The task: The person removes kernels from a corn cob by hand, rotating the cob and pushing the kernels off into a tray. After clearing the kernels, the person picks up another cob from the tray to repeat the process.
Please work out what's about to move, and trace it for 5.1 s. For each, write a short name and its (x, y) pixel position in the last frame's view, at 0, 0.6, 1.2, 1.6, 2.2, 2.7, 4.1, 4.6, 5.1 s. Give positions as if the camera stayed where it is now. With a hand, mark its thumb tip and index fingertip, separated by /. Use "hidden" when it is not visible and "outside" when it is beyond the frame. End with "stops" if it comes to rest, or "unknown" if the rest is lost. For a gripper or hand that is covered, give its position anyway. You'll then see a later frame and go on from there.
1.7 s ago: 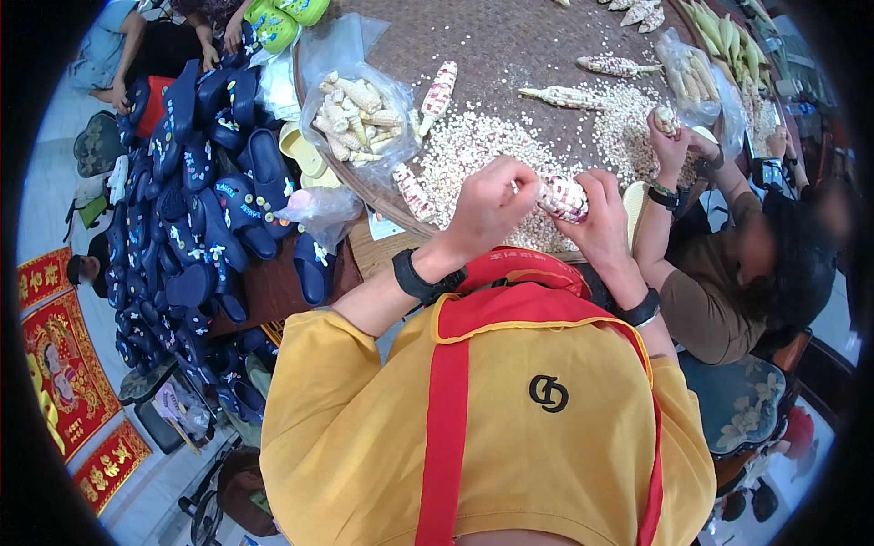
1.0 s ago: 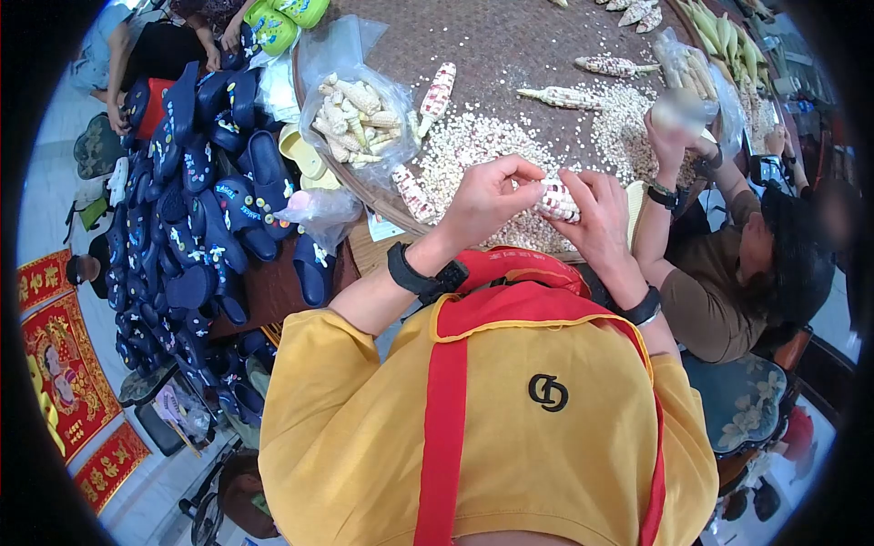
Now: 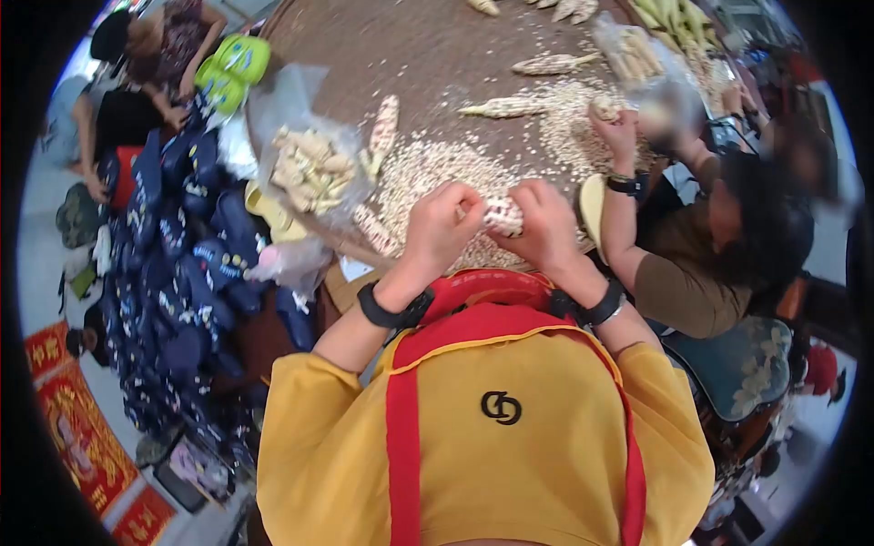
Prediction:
white and purple corn cob: (501, 216) (510, 213) (501, 210) (494, 215) (511, 197) (509, 197) (499, 206) (497, 198) (494, 206)
left hand: (478, 199)/(474, 196) (488, 207)/(485, 203) (482, 203)/(478, 206) (476, 205)/(472, 209) (463, 200)/(460, 203) (459, 191)/(465, 188) (438, 195)/(434, 192) (312, 168)/(316, 162) (473, 198)/(477, 187)
right hand: (495, 230)/(511, 198) (499, 228)/(512, 192) (493, 225)/(508, 195) (488, 238)/(497, 200) (498, 215)/(516, 183) (499, 216)/(511, 179) (489, 237)/(496, 199) (483, 226)/(492, 184) (484, 232)/(487, 190)

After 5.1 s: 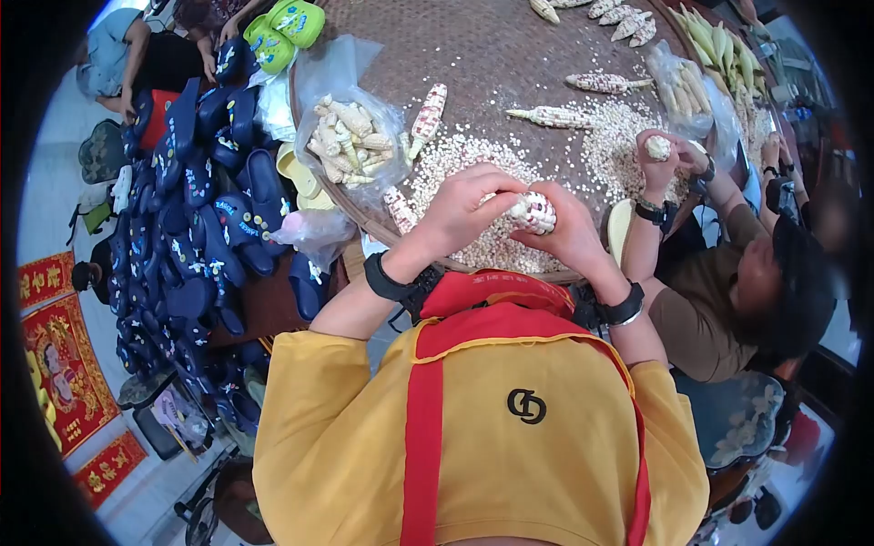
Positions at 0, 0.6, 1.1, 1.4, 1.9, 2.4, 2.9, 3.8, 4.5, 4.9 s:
left hand: (514, 201)/(520, 191) (517, 206)/(518, 198) (518, 201)/(517, 195) (520, 209)/(519, 199) (514, 211)/(513, 206) (510, 206)/(513, 199) (511, 198)/(520, 193) (517, 220)/(516, 210) (520, 208)/(516, 205) (509, 196)/(513, 191)
right hand: (517, 237)/(527, 196) (519, 233)/(534, 196) (520, 227)/(535, 191) (521, 230)/(535, 195) (518, 236)/(531, 201) (520, 241)/(531, 203) (527, 235)/(545, 196) (515, 250)/(533, 205) (515, 245)/(533, 206) (514, 240)/(536, 198)

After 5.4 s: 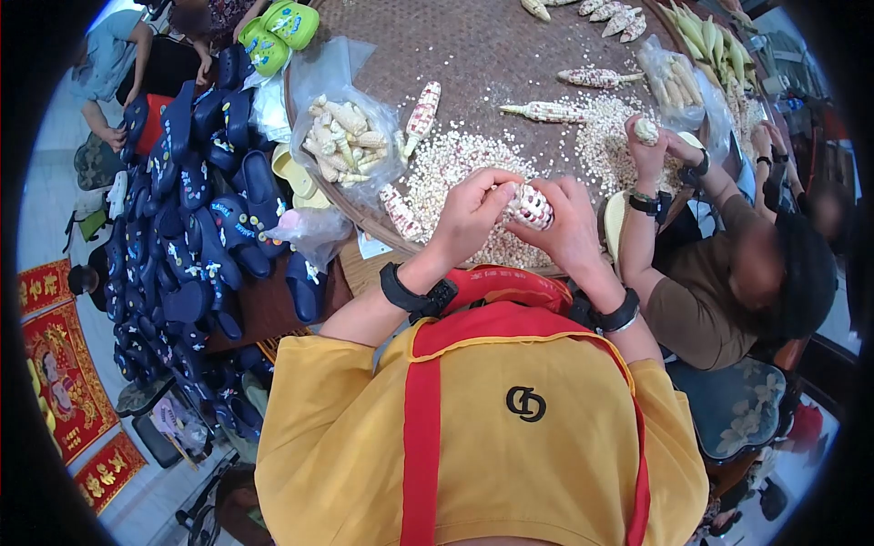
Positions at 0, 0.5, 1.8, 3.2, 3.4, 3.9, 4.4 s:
white and purple corn cob: (531, 207) (531, 208) (528, 217) (525, 238) (523, 239) (539, 199) (533, 207)
left hand: (508, 186)/(519, 183) (519, 195)/(521, 179) (513, 202)/(514, 192) (502, 237)/(503, 227) (497, 239)/(501, 229) (500, 190)/(498, 189) (513, 200)/(507, 198)
right hand: (514, 225)/(530, 188) (514, 224)/(530, 191) (513, 239)/(523, 202) (515, 261)/(519, 226) (517, 263)/(520, 228) (524, 222)/(541, 183) (518, 227)/(532, 189)

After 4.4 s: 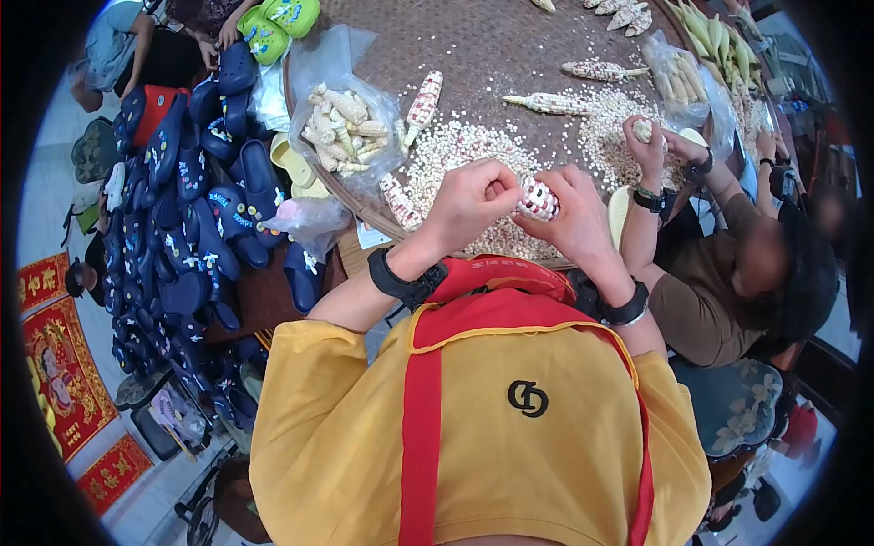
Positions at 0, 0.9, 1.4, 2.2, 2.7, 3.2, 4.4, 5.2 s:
white and purple corn cob: (537, 199) (527, 203) (517, 195) (519, 209) (520, 207) (513, 215) (513, 192) (535, 184)
left hand: (517, 192)/(511, 190) (423, 170)/(420, 174) (419, 150)/(422, 140) (499, 195)/(482, 213) (495, 186)/(475, 199) (494, 193)/(478, 205) (491, 183)/(482, 185) (402, 129)/(399, 136)
right hand: (521, 220)/(536, 182) (514, 226)/(525, 185) (503, 214)/(514, 172) (505, 226)/(509, 186) (516, 222)/(514, 181) (507, 229)/(505, 193) (504, 208)/(509, 170) (516, 210)/(527, 171)

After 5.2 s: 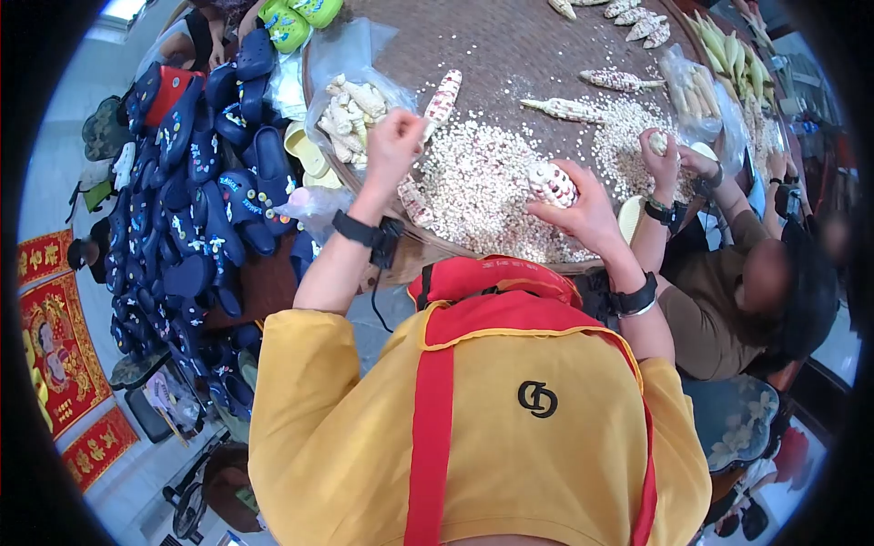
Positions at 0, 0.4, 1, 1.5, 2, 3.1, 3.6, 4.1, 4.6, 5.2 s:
white and purple corn cob: (552, 186) (538, 189) (543, 204) (542, 202) (542, 197) (537, 203) (539, 201) (541, 205) (541, 205) (541, 213)
left hand: (422, 123)/(419, 130) (493, 164)/(499, 155) (518, 200)/(524, 194) (515, 191)/(523, 183) (392, 125)/(393, 119) (527, 195)/(528, 181) (521, 178)/(527, 171) (528, 190)/(531, 186) (513, 181)/(519, 175) (522, 206)/(525, 191)
right hand: (532, 210)/(544, 172) (520, 214)/(529, 185) (520, 230)/(532, 206) (521, 229)/(529, 207) (523, 219)/(528, 200) (521, 227)/(530, 201) (524, 225)/(531, 197) (524, 230)/(535, 204) (529, 236)/(534, 204) (529, 241)/(531, 202)

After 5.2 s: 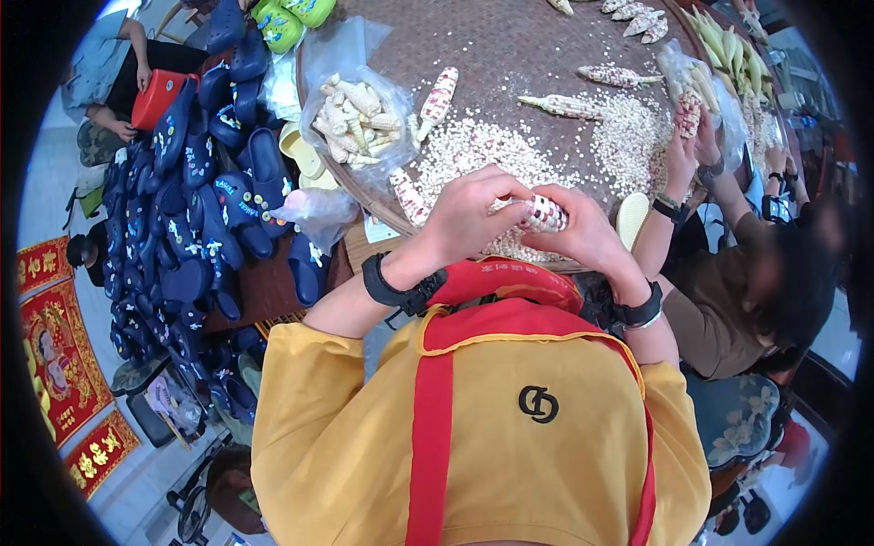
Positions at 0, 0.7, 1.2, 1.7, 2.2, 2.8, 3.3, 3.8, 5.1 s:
left hand: (522, 207)/(525, 192) (501, 185)/(502, 177) (412, 132)/(418, 126) (511, 190)/(517, 183) (515, 193)/(512, 185) (512, 198)/(507, 188) (507, 203)/(505, 201) (496, 199)/(501, 194) (513, 165)/(522, 162)
right hand: (529, 243)/(531, 202) (533, 247)/(535, 204) (538, 215)/(533, 195) (532, 212)/(525, 195) (528, 221)/(523, 200) (520, 222)/(529, 187) (521, 230)/(531, 193) (527, 229)/(529, 195) (528, 233)/(530, 178)

